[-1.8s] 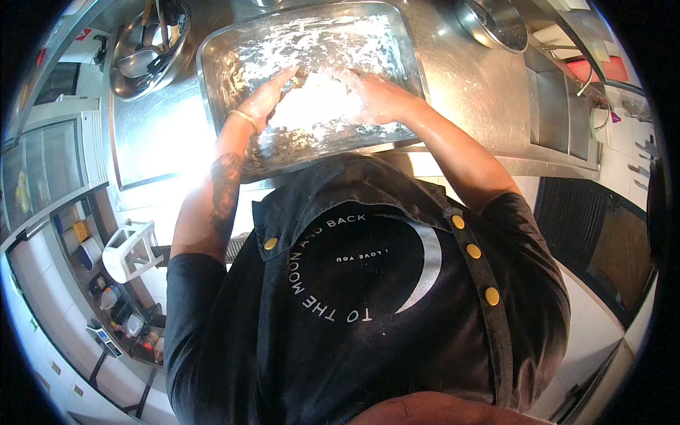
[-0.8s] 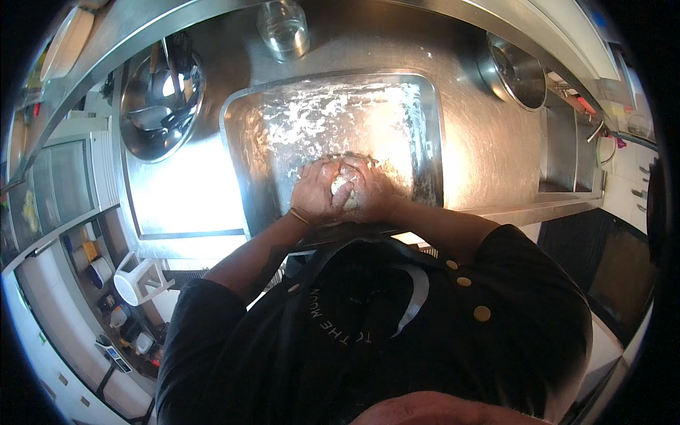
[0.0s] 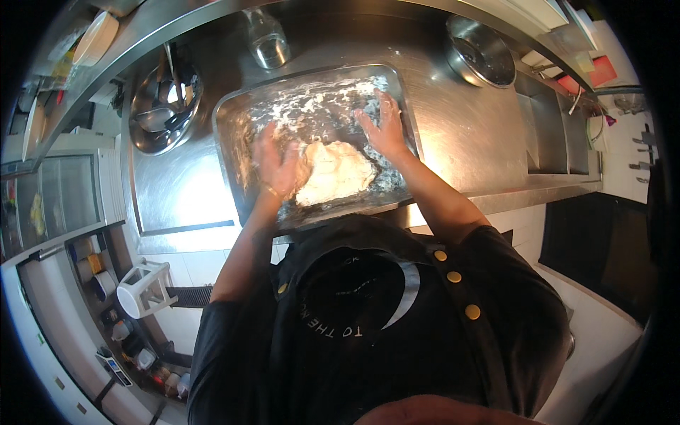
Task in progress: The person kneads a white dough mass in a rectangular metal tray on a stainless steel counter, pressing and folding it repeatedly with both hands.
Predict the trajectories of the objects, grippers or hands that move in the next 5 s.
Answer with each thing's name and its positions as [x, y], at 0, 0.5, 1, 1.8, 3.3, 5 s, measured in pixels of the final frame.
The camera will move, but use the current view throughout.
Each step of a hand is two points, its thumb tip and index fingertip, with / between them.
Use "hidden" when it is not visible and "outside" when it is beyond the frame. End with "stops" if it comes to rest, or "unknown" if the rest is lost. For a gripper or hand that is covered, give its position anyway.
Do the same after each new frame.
white dough mass: [334, 173] [334, 173] [334, 173] [334, 173] [327, 182] [320, 158]
left hand: [293, 145]/[267, 125] [284, 155]/[257, 137] [286, 152]/[272, 130] [301, 153]/[298, 137] [325, 162]/[318, 138] [322, 145]/[309, 137]
right hand: [351, 117]/[372, 92] [324, 116]/[341, 88] [274, 137]/[245, 128] [379, 130]/[375, 126] [341, 205]/[337, 150] [329, 193]/[326, 140]

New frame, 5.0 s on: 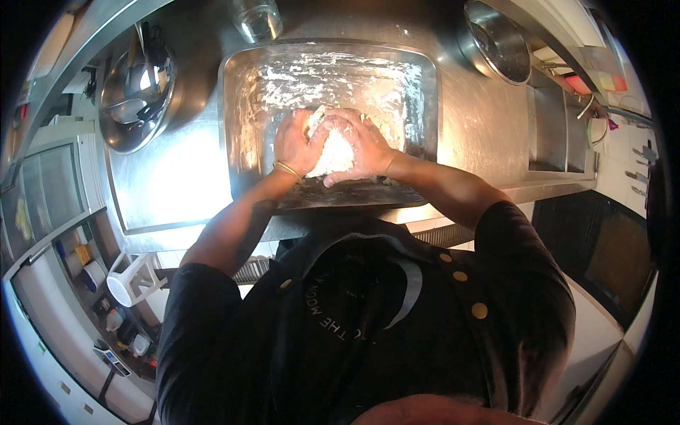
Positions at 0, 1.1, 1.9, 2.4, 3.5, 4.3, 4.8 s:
white dough mass: [334, 149] [347, 182] [347, 182] [347, 182] [347, 182] [347, 182] [342, 150]
left hand: [326, 124]/[310, 114] [319, 131]/[312, 127] [327, 144]/[321, 133] [338, 139]/[337, 136] [319, 116]/[320, 113] [341, 120]/[336, 114] [335, 134]/[324, 108]
right hand: [332, 177]/[330, 119] [325, 163]/[318, 145] [322, 163]/[317, 154] [325, 179]/[326, 171] [380, 67]/[330, 65] [389, 46]/[344, 45] [346, 172]/[332, 111]

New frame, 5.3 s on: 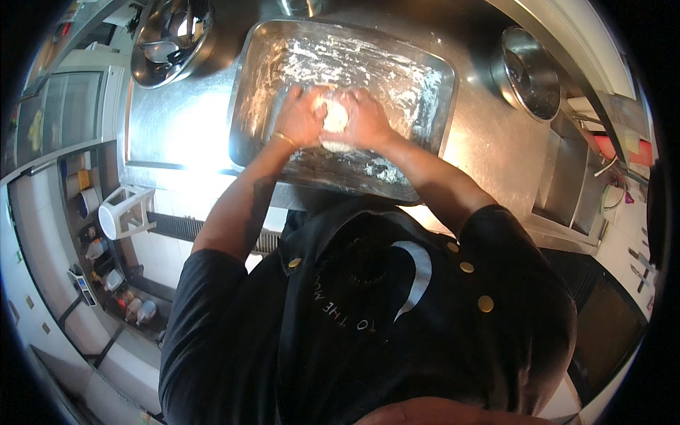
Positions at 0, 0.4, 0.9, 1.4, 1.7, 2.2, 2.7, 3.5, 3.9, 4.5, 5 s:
white dough mass: [335, 117] [332, 132] [333, 168] [332, 136] [363, 141] [381, 164] [376, 160] [378, 160] [377, 139] [359, 161] [369, 170]
left hand: [323, 108]/[321, 88] [323, 124]/[314, 83] [323, 174]/[325, 131] [327, 141]/[330, 101] [358, 140]/[366, 94] [361, 178]/[383, 146] [372, 169]/[381, 126] [371, 183]/[382, 128] [373, 152]/[378, 112] [375, 145]/[371, 153] [353, 182]/[382, 139]
right hand: [321, 139]/[325, 95] [331, 149]/[332, 103] [342, 172]/[329, 144] [340, 156]/[332, 106] [371, 156]/[376, 109] [392, 179]/[400, 139] [392, 171]/[392, 128] [392, 169]/[393, 140] [390, 150]/[394, 127] [382, 187]/[389, 140] [386, 181]/[384, 154]

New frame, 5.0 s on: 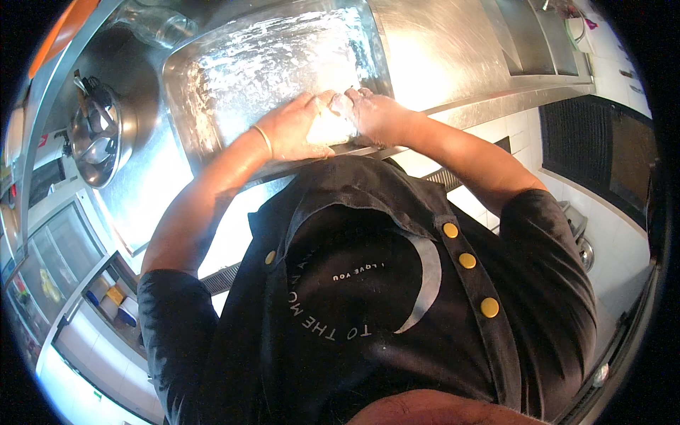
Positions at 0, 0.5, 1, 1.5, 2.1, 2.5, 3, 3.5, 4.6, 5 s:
white dough mass: [330, 123] [328, 120] [321, 111] [328, 103] [312, 87] [328, 74] [309, 76] [309, 66] [361, 95] [359, 90]
left hand: [326, 144]/[327, 89] [332, 134]/[313, 95] [334, 102]/[310, 76] [321, 107]/[306, 76] [290, 61]/[282, 62] [316, 96]/[288, 56] [317, 92]/[294, 63] [311, 48]/[291, 52] [358, 83]/[344, 77] [340, 80]/[319, 43]
right hand: [358, 125]/[340, 102] [354, 125]/[328, 85] [348, 127]/[329, 76] [332, 113]/[318, 84] [310, 69]/[317, 56] [307, 50]/[311, 45] [315, 81]/[312, 57] [304, 34]/[309, 24] [359, 80]/[365, 63] [358, 113]/[336, 69]

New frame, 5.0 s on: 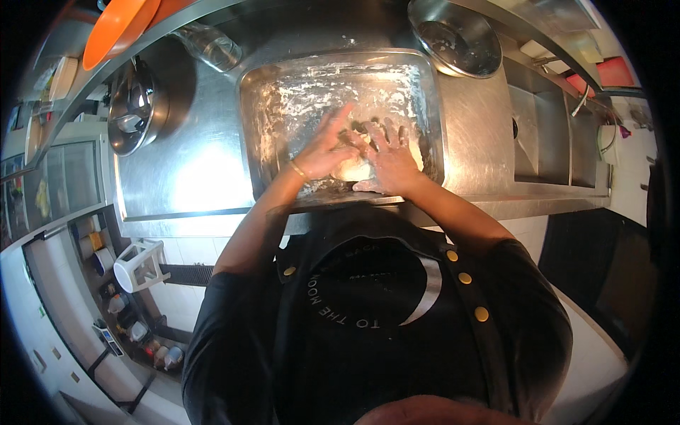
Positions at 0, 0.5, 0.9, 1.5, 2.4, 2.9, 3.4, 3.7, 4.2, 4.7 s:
white dough mass: [367, 159] [351, 110] [313, 81] [299, 113] [405, 125] [394, 106] [317, 123] [334, 114] [331, 114] [322, 117]
rectangular metal tray: [340, 125] [350, 117] [345, 118] [345, 115] [352, 131] [354, 129] [346, 137] [340, 134] stops
left hand: [351, 146]/[344, 105] [264, 116]/[254, 102] [269, 127]/[261, 109] [268, 127]/[260, 113] [269, 137]/[254, 107] [272, 138]/[257, 102] [255, 149]/[241, 118] [300, 129]/[290, 88] [348, 130]/[356, 95] [350, 128]/[353, 93]
right hand: [359, 180]/[353, 134] [352, 126]/[365, 84] [311, 99]/[322, 60] [300, 137]/[300, 105] [383, 105]/[416, 82] [346, 100]/[364, 72] [323, 130]/[328, 99] [398, 119]/[411, 102] [411, 115]/[414, 102] [414, 150]/[420, 143]

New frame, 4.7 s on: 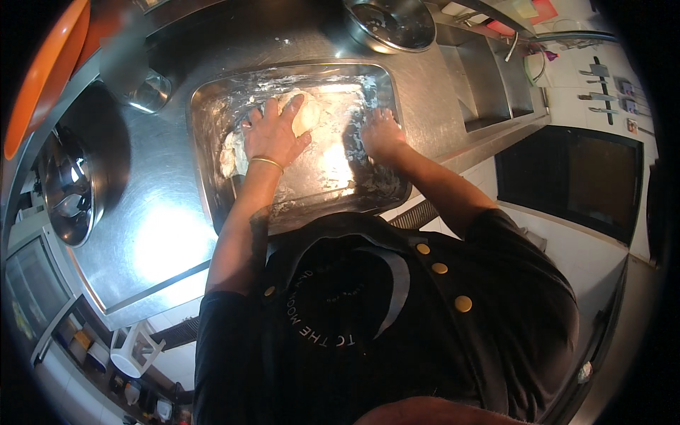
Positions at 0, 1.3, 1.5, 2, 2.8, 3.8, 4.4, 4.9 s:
white dough mass: [274, 133] [273, 128] [273, 131] [264, 122] [280, 123] [260, 135] [279, 117] [279, 117]
left hand: [305, 136]/[299, 99] [304, 124]/[294, 97] [304, 124]/[294, 96] [304, 118]/[288, 92] [288, 105]/[286, 95] [276, 154]/[242, 119] [282, 126]/[278, 125] [288, 130]/[286, 132]
right hand: [368, 137]/[370, 128] [364, 180]/[358, 173] [369, 161]/[363, 157] [303, 201]/[287, 205] [299, 119]/[296, 115] [283, 146]/[257, 96] [288, 147]/[273, 132] [283, 172]/[284, 167]

